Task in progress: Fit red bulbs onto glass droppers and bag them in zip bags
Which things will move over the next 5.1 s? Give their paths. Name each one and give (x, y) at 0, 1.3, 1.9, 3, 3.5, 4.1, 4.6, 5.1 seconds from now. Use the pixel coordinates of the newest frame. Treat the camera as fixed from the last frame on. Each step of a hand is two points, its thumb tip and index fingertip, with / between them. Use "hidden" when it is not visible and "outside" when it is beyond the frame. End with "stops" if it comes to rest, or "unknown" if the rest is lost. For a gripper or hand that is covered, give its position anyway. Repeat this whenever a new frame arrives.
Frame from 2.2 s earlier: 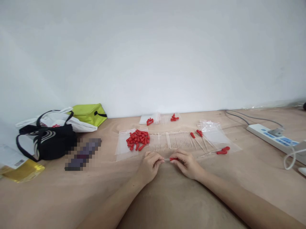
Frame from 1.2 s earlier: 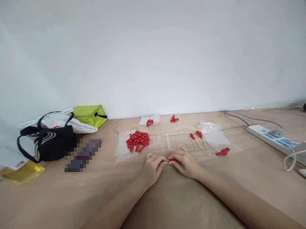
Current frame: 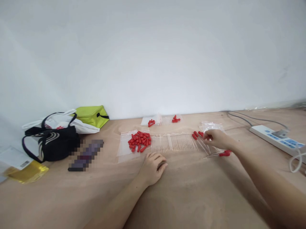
glass dropper with red bulb: (221, 153) (200, 138) (202, 139) (198, 141) (201, 139) (203, 141) stops
glass dropper with red bulb: (219, 155) hidden hidden hidden hidden (230, 155) (213, 145) (201, 138)
right hand: (205, 141)/(204, 142) (206, 142)/(197, 142) (209, 142)/(198, 141) (203, 142)/(200, 141) (198, 142)/(203, 151) (226, 157)/(231, 156) (212, 138)/(209, 138) (205, 146)/(200, 144)

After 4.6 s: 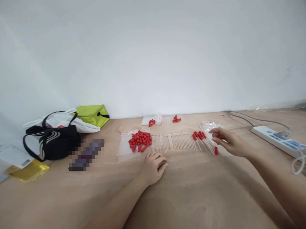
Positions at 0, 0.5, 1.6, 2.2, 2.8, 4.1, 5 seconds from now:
glass dropper with red bulb: (215, 145) (202, 138) hidden (203, 140) (203, 140) (203, 140) hidden
red rubber bulb: hidden hidden (142, 149) (162, 160) (162, 161) (163, 167) (174, 138)
clear glass dropper tube: hidden hidden (193, 143) (178, 153) (170, 160) (170, 166) (182, 145)
left hand: (166, 164)/(168, 164) (166, 165)/(168, 163) (145, 149)/(145, 149) (162, 161)/(164, 162) (164, 161)/(166, 164) (167, 167)/(167, 172) (163, 164)/(161, 147)
right hand: (214, 139)/(210, 139) (206, 146)/(200, 145) (195, 141)/(195, 141) (184, 158)/(179, 157) (176, 162)/(173, 163) (173, 165)/(173, 169) (185, 147)/(184, 149)

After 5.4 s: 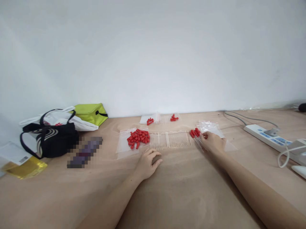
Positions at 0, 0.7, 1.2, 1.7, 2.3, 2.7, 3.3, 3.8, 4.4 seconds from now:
red rubber bulb: hidden hidden (132, 142) (156, 150) (161, 154) (160, 153) (161, 160) (163, 162) (164, 160)
clear glass dropper tube: hidden hidden (188, 140) (174, 148) (171, 154) (169, 153) (170, 159) (170, 161) (168, 159)
left hand: (161, 160)/(162, 157) (146, 148)/(145, 148) (137, 144)/(135, 146) (156, 153)/(158, 147) (162, 157)/(159, 157) (160, 156)/(162, 151) (163, 160)/(166, 163) (165, 163)/(167, 165) (163, 161)/(167, 159)
right hand: (202, 136)/(202, 139) (191, 136)/(192, 139) (191, 136)/(191, 138) (183, 154)/(174, 149) (177, 155)/(174, 158) (176, 156)/(173, 158) (175, 158)/(170, 160) (175, 161)/(174, 166) (171, 163)/(172, 164)

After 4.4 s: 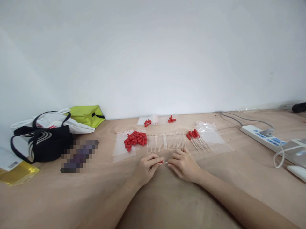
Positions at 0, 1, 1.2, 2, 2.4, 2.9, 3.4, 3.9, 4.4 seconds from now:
red rubber bulb: (160, 163) (187, 135) stops
clear glass dropper tube: (166, 162) (192, 142) (193, 142) (194, 145) stops
red rubber bulb: hidden hidden hidden (134, 142) (151, 152) (157, 157) (158, 158) (160, 163) (161, 165)
clear glass dropper tube: hidden hidden (184, 141) (183, 146) (175, 152) (169, 157) (168, 157) (168, 163) (169, 164)
left hand: (160, 163)/(165, 162) (158, 162)/(161, 162) (145, 150)/(145, 152) (139, 143)/(138, 143) (147, 154)/(147, 154) (160, 159)/(160, 160) (162, 159)/(163, 159) (162, 163)/(165, 165) (163, 166)/(164, 168)
right hand: (169, 165)/(169, 167) (189, 137)/(189, 140) (185, 138)/(187, 142) (183, 146)/(184, 149) (180, 156)/(175, 154) (175, 159)/(171, 160) (175, 160)/(170, 160) (174, 161)/(168, 163) (174, 163)/(171, 166)

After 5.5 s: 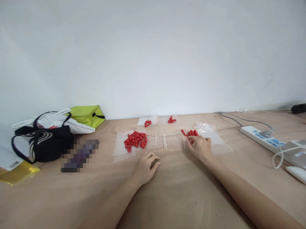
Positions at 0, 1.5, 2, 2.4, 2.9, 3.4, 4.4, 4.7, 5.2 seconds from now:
red rubber bulb: hidden (138, 148) (156, 164) (157, 160) (159, 159) (160, 164) (158, 162) (181, 134) (184, 134)
clear glass dropper tube: hidden (183, 142) (174, 155) (169, 159) (168, 160) (168, 164) (165, 162) (186, 141) (188, 141)
left hand: (158, 162)/(160, 161) (142, 147)/(140, 149) (153, 166)/(154, 165) (158, 161)/(159, 162) (160, 161)/(163, 159) (162, 164)/(164, 167) (160, 162)/(163, 161) (156, 162)/(157, 154) (157, 162)/(159, 159)
right hand: (188, 140)/(188, 142) (184, 137)/(186, 138) (179, 158)/(175, 157) (175, 161)/(171, 161) (174, 162)/(170, 162) (172, 164)/(166, 165) (167, 164)/(164, 164) (186, 141)/(185, 139) (185, 137)/(184, 140)

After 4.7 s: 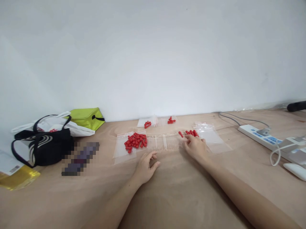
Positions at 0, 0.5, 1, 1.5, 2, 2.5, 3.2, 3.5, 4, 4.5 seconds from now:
red rubber bulb: hidden hidden hidden (141, 145) (141, 145) (159, 166) (161, 160) (162, 162) (164, 166) (162, 167)
clear glass dropper tube: hidden hidden (181, 143) (180, 152) (180, 153) (175, 156) (169, 161) (170, 162) (171, 165) (170, 167)
left hand: (157, 162)/(158, 154) (158, 163)/(160, 160) (145, 147)/(144, 148) (145, 144)/(143, 146) (144, 143)/(142, 146) (159, 168)/(157, 163) (162, 161)/(166, 161) (164, 163)/(166, 165) (165, 167)/(169, 169) (166, 169)/(167, 172)
right hand: (186, 141)/(185, 139) (185, 138)/(184, 140) (183, 137)/(183, 139) (182, 153)/(185, 156) (180, 154)/(182, 157) (179, 158)/(180, 160) (176, 163)/(171, 163) (174, 163)/(168, 163) (175, 163)/(170, 166) (174, 165)/(172, 169)

